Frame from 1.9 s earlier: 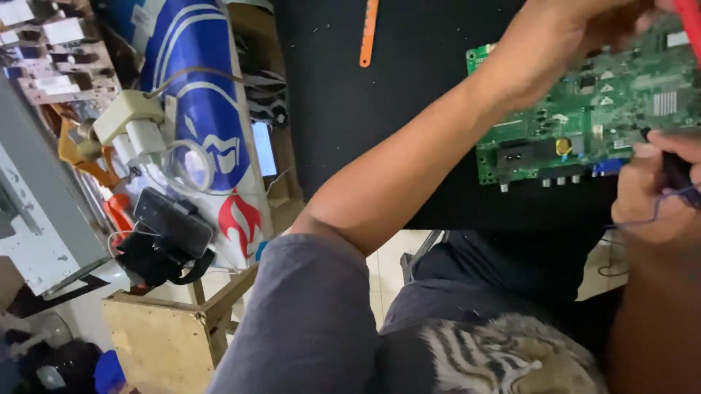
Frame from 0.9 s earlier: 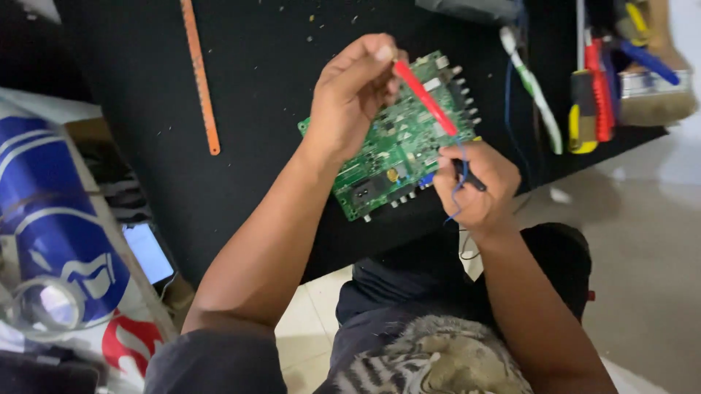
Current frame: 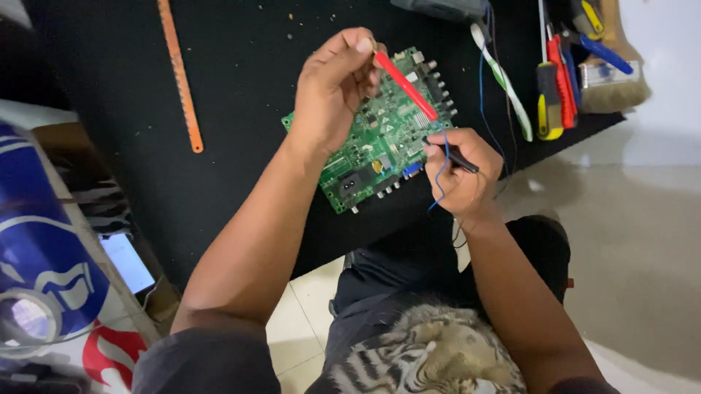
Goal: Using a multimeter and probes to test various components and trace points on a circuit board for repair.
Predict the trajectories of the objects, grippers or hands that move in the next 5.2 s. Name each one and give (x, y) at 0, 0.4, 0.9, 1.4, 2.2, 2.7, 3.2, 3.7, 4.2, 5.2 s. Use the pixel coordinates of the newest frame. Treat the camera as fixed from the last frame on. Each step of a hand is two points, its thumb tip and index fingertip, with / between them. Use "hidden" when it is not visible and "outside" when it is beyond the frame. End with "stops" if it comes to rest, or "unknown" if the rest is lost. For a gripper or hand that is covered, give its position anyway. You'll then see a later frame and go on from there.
red multimeter probe: (405, 85) (401, 84) (400, 84) (401, 85) (398, 85) (401, 85) (406, 91) (445, 130) (460, 132) (367, 99)
black multimeter probe: (456, 156) (451, 159) (447, 159) (440, 164) (445, 153) (444, 152) (452, 153) (470, 161) (476, 150) (455, 148)
left hand: (363, 47)/(375, 48) (359, 44)/(370, 48) (357, 47)/(371, 51) (359, 47)/(371, 52) (355, 46)/(369, 52) (357, 46)/(372, 52) (366, 51)/(376, 55) (400, 83)/(404, 81) (430, 124)/(453, 98) (406, 73)/(416, 63)
right hand: (437, 151)/(434, 140) (428, 152)/(427, 144) (424, 151)/(424, 144) (422, 153)/(421, 144) (423, 146)/(429, 136) (418, 143)/(423, 135) (430, 142)/(432, 129) (447, 145)/(455, 123) (455, 140)/(461, 120) (427, 142)/(429, 133)

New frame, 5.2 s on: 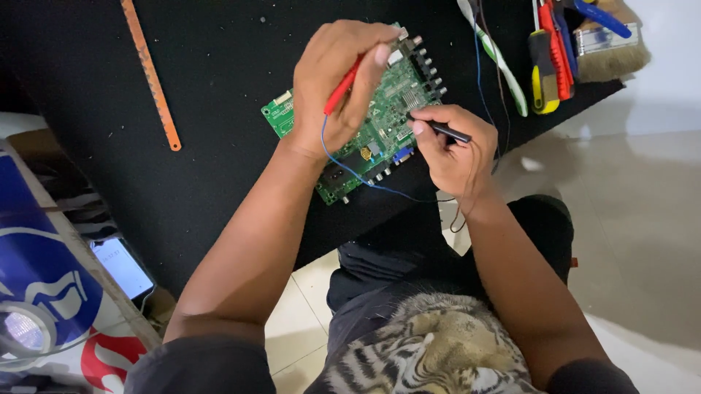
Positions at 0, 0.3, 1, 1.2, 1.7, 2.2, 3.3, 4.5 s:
red multimeter probe: (346, 83) (339, 72) (336, 72) (338, 72) (338, 72) (338, 73) (337, 72) (332, 74)
black multimeter probe: (445, 129) (438, 129) (439, 129) (443, 129) (440, 129) (440, 130) (416, 119) (438, 106)
left hand: (385, 52)/(395, 40) (375, 41)/(385, 30) (374, 40)/(382, 28) (375, 41)/(382, 29) (375, 41)/(382, 29) (377, 42)/(384, 32) (375, 43)/(382, 33) (369, 42)/(378, 32)
right hand: (415, 126)/(416, 116) (412, 126)/(412, 115) (409, 127)/(410, 113) (413, 125)/(414, 112) (410, 126)/(410, 114) (410, 127)/(410, 114) (395, 117)/(392, 107) (404, 113)/(415, 99)

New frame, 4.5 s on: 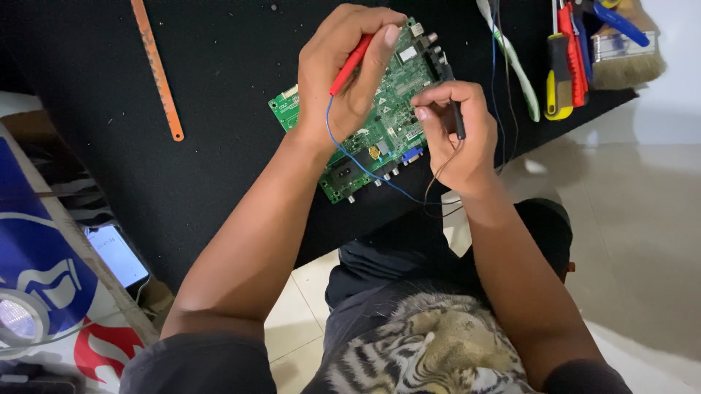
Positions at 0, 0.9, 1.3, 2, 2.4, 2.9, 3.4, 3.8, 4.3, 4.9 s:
black multimeter probe: (455, 104) (466, 102) (463, 108) (485, 102) (474, 112) (481, 110) (483, 108) (501, 108) (484, 114) (503, 109)
right hand: (418, 110)/(431, 96) (431, 117)/(447, 90) (424, 110)/(443, 100) (444, 112)/(467, 89) (431, 110)/(454, 103) (440, 110)/(466, 103) (440, 123)/(465, 97) (461, 109)/(483, 100) (446, 117)/(463, 107) (468, 111)/(488, 99)

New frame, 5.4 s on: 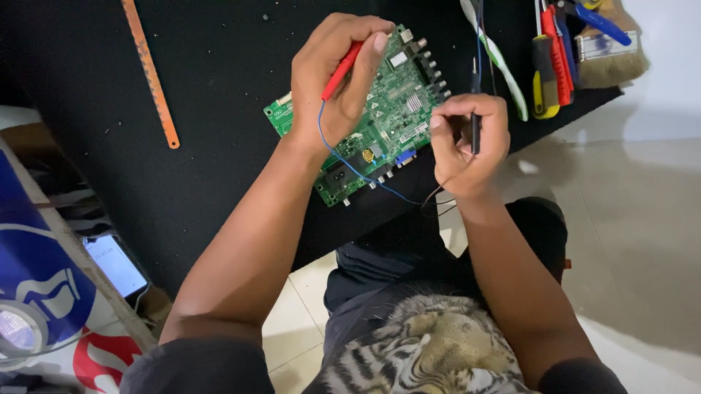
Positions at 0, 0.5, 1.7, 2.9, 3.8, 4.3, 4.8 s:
red multimeter probe: (342, 71) (342, 72) (391, 128) (388, 125) (388, 125) (388, 125) (383, 130)
black multimeter probe: (475, 114) (493, 113) (483, 115) (492, 112) (487, 114) (499, 114) (520, 112)
left hand: (380, 41)/(388, 30) (381, 41)/(389, 32) (419, 131)/(419, 118) (416, 120)/(413, 121) (417, 121)/(412, 121) (416, 120)/(413, 121) (421, 120)/(417, 116)
right hand: (437, 119)/(457, 108) (453, 113)/(479, 107) (441, 115)/(467, 109) (450, 115)/(477, 102) (445, 117)/(475, 108) (460, 113)/(486, 106) (490, 103)/(509, 102)

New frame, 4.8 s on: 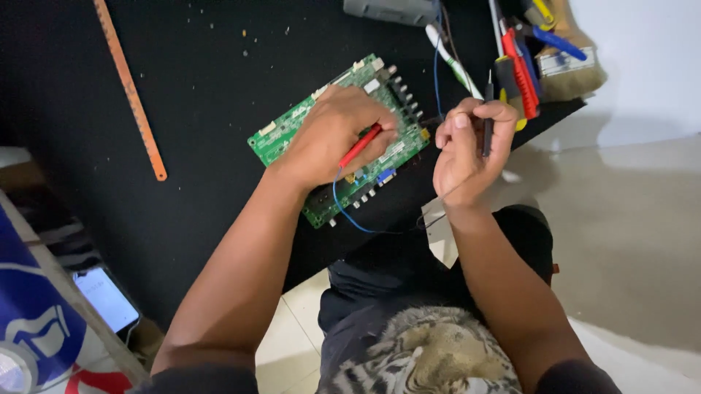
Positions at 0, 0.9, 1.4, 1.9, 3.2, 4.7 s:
red multimeter probe: (361, 144) (331, 119) (335, 135) (325, 104) (355, 142) (431, 319)
black multimeter probe: (487, 120) (423, 138) (400, 135) (447, 131) (445, 130) (493, 292)
left hand: (396, 133)/(392, 129) (374, 98)/(372, 98) (376, 110)/(381, 108) (358, 81)/(357, 56) (387, 115)/(403, 103) (465, 309)/(461, 291)
right hand: (459, 114)/(476, 112) (392, 132)/(398, 121) (384, 126)/(381, 127) (421, 120)/(426, 117) (412, 118)/(421, 115) (485, 291)/(492, 287)

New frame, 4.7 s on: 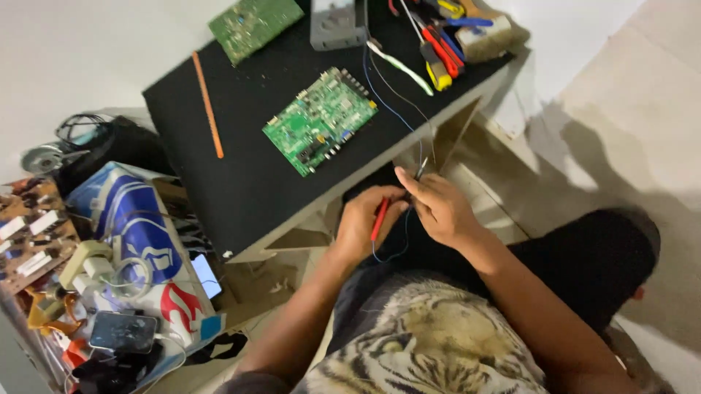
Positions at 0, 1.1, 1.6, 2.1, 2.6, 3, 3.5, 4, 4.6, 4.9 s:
red multimeter probe: (380, 218) (272, 201) (282, 183) (292, 202) (298, 224) (296, 212) (304, 252) (374, 248) (310, 179) (313, 180)
black multimeter probe: (415, 182) (272, 176) (282, 160) (290, 165) (300, 184) (298, 171) (322, 212) (429, 215) (400, 164) (399, 171)
left hand: (408, 209)/(403, 195) (279, 187)/(273, 184) (284, 170)/(279, 166) (294, 179)/(290, 176) (300, 201)/(294, 193) (301, 190)/(295, 181) (320, 224)/(318, 213) (391, 227)/(397, 206) (326, 164)/(316, 144) (319, 161)/(318, 139)
right hand: (420, 191)/(398, 165) (471, 207)/(471, 210) (471, 228)/(466, 231) unknown

